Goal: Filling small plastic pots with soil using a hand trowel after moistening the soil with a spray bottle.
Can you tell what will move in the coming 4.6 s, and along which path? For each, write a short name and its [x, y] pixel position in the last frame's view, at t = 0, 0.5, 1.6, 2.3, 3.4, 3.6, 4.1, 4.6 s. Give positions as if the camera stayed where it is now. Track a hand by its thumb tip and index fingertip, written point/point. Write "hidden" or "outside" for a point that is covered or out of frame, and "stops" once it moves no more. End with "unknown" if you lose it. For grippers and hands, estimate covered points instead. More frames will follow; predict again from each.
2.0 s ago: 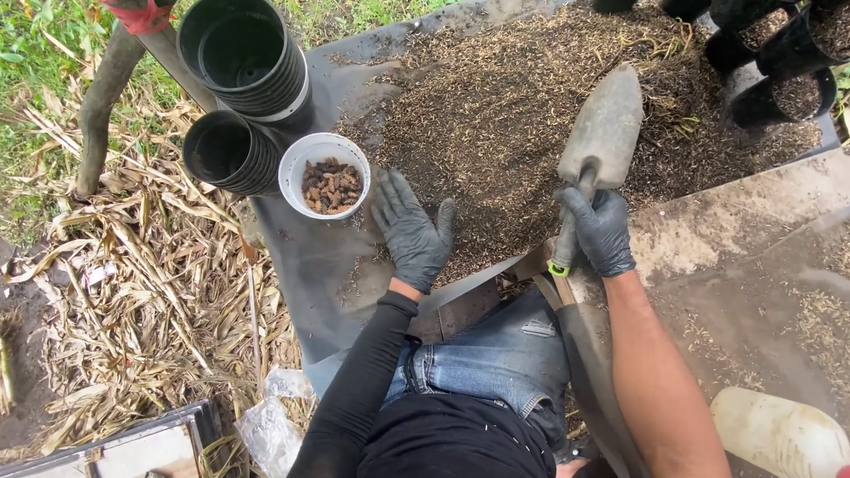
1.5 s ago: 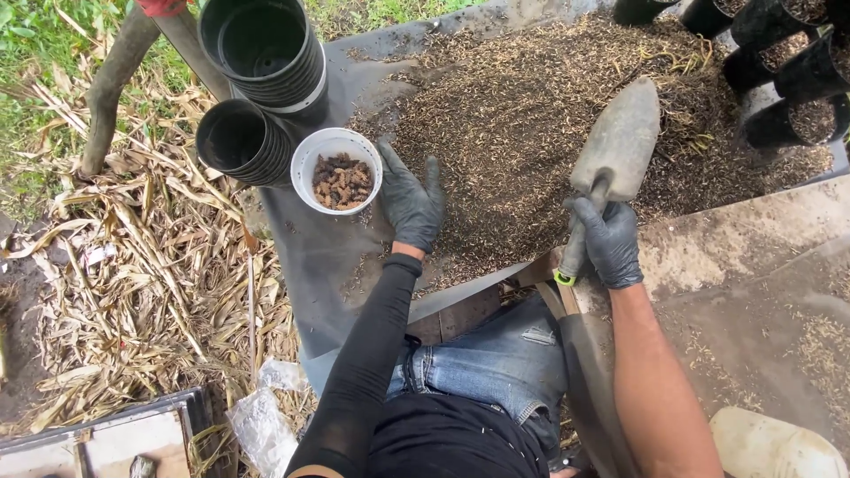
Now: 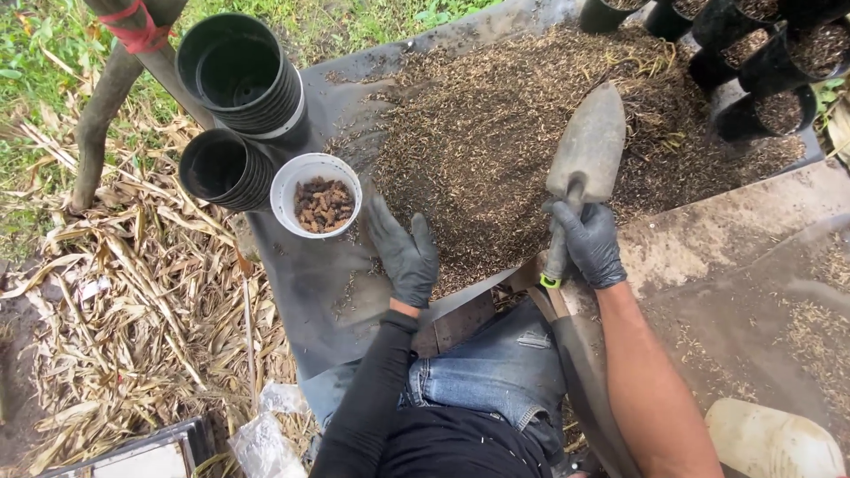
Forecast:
left hand: [423, 216]/[380, 191] [461, 163]/[404, 141] [478, 290]/[499, 278] [489, 278]/[497, 279] [479, 192]/[511, 179] [459, 259]/[479, 263] [477, 173]/[494, 173] [426, 190]/[385, 158]
right hand: [544, 203]/[542, 210] [544, 201]/[541, 207] [544, 204]/[541, 214] [546, 203]/[540, 211] [563, 190]/[544, 198] [557, 192]/[542, 201] [557, 194]/[543, 200] [549, 194]/[541, 209]

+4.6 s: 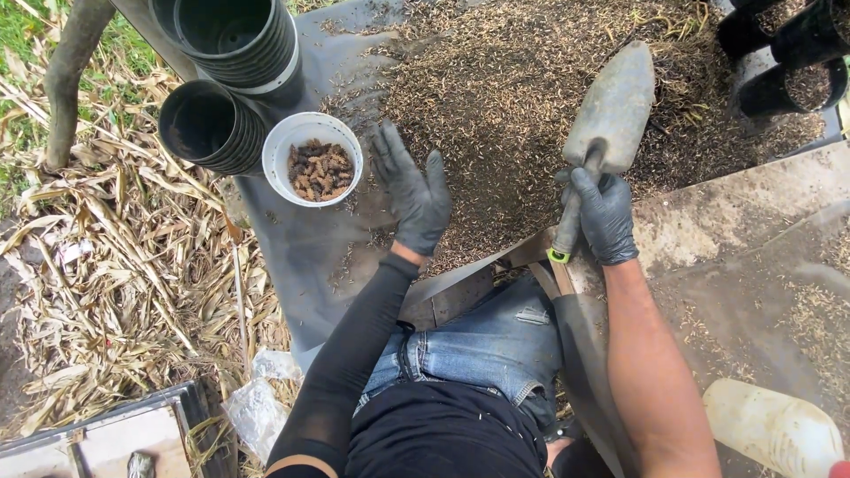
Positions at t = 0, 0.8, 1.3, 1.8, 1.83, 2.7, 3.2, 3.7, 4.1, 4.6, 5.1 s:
left hand: [437, 156]/[393, 119] [455, 137]/[411, 103] [418, 126]/[381, 105] [517, 112]/[501, 59] [513, 115]/[500, 61] [461, 70]/[457, 51] [508, 204]/[493, 154] [488, 192]/[429, 151] [546, 111]/[489, 54] [468, 146]/[469, 120] [147, 25]/outside
right hand: [568, 165]/[557, 181] [567, 162]/[555, 176] [563, 164]/[557, 184] [568, 162]/[560, 181] [568, 162]/[561, 181] [566, 168]/[559, 179] [561, 166]/[553, 181] [559, 168]/[554, 182] [573, 171]/[563, 182] [571, 171]/[562, 164] [570, 171]/[561, 164]

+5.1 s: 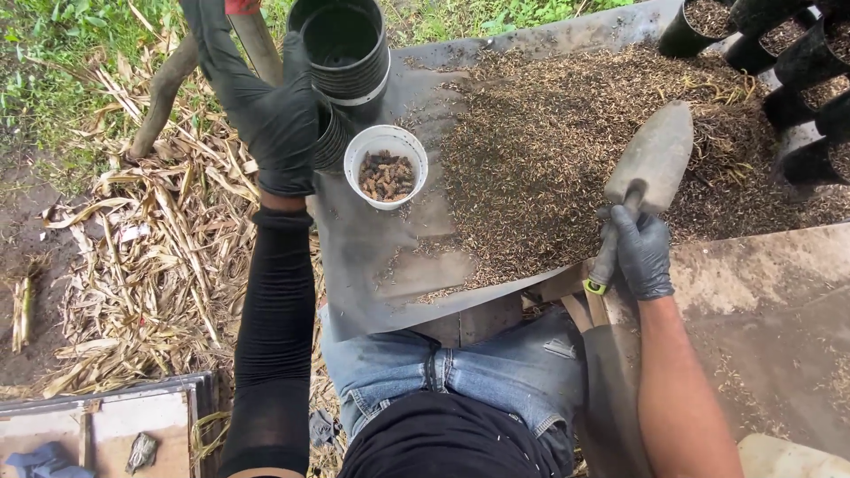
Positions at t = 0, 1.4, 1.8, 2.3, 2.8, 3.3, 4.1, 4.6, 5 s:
metal hand trowel with green-tipped handle: [640, 183] [633, 183] [635, 182] [635, 184] [650, 183] [568, 223] [479, 271] [506, 252] [537, 236]
small black plastic pot: hidden [297, 116] [299, 114] [293, 106] [363, 183] [413, 259] [411, 257] [435, 252] [451, 242]
left hand: [289, 37]/outside [331, 132]/[265, 73] [324, 139]/[255, 77] [314, 125]/[254, 67] [403, 202]/[333, 137] [444, 268]/[384, 237] [432, 274]/[389, 239] [450, 268]/[415, 236] [461, 258]/[438, 235]
right hand: [614, 207]/[606, 201] [595, 201]/[590, 222] [610, 207]/[601, 202] [610, 208]/[603, 200] [620, 206]/[609, 213] [536, 258]/[543, 255] [488, 299]/[492, 267] [518, 277]/[519, 245] [563, 264]/[555, 228]

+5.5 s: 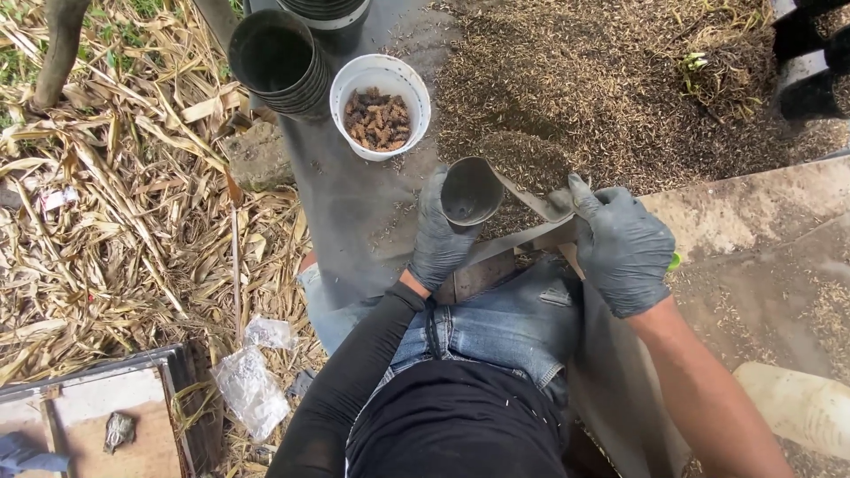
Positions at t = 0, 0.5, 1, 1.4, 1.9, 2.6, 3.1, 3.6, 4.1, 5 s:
metal hand trowel with green-tipped handle: [551, 193] [549, 205] [542, 199] [530, 190] [544, 161] [548, 153] [569, 235] [623, 187] [559, 150] [598, 202]
small black plastic pot: [470, 193] [466, 187] [454, 172] [459, 165] [462, 164] [458, 163] [454, 162] [462, 167] stops
left hand: [482, 206]/[457, 184] [481, 201]/[438, 168] [463, 185]/[448, 156] [468, 180]/[451, 143] [482, 186]/[441, 147] [476, 180]/[440, 147] [477, 188]/[417, 149] [483, 187]/[424, 149] stops
right hand: [583, 219]/[572, 181] [580, 228]/[570, 195] [577, 223]/[567, 196] [551, 202]/[548, 199] [545, 164]/[575, 170] [550, 152]/[569, 164] [588, 242]/[581, 226] [644, 193]/[634, 178] [540, 146]/[595, 156] [617, 203]/[634, 220]

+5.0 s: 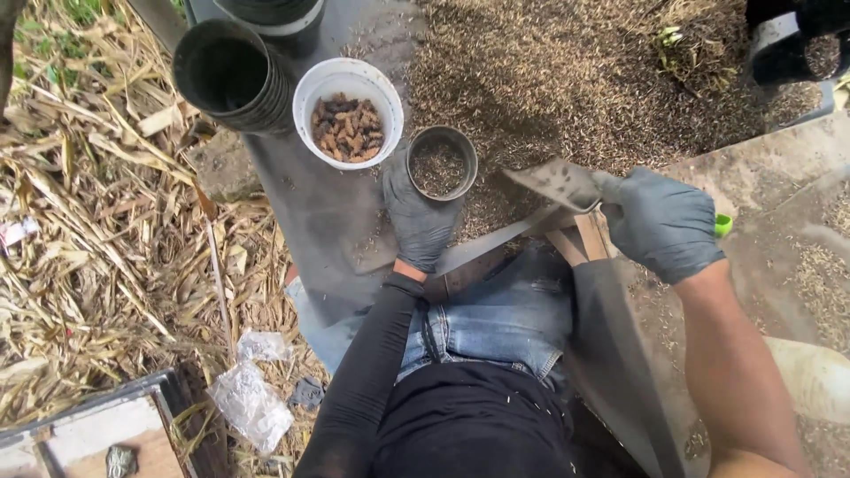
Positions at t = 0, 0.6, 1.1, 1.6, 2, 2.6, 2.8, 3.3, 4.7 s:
metal hand trowel with green-tipped handle: [584, 190] [570, 160] [524, 148] [533, 133] [580, 208] [600, 155] [559, 142] [505, 147] [573, 184]
right hand: [604, 191]/[622, 205] [595, 160]/[588, 157] [520, 129]/[560, 159] [543, 115]/[569, 143] [613, 199]/[615, 210] [621, 158]/[608, 147] [578, 134]/[606, 156] [500, 133]/[537, 149] [580, 198]/[579, 170]

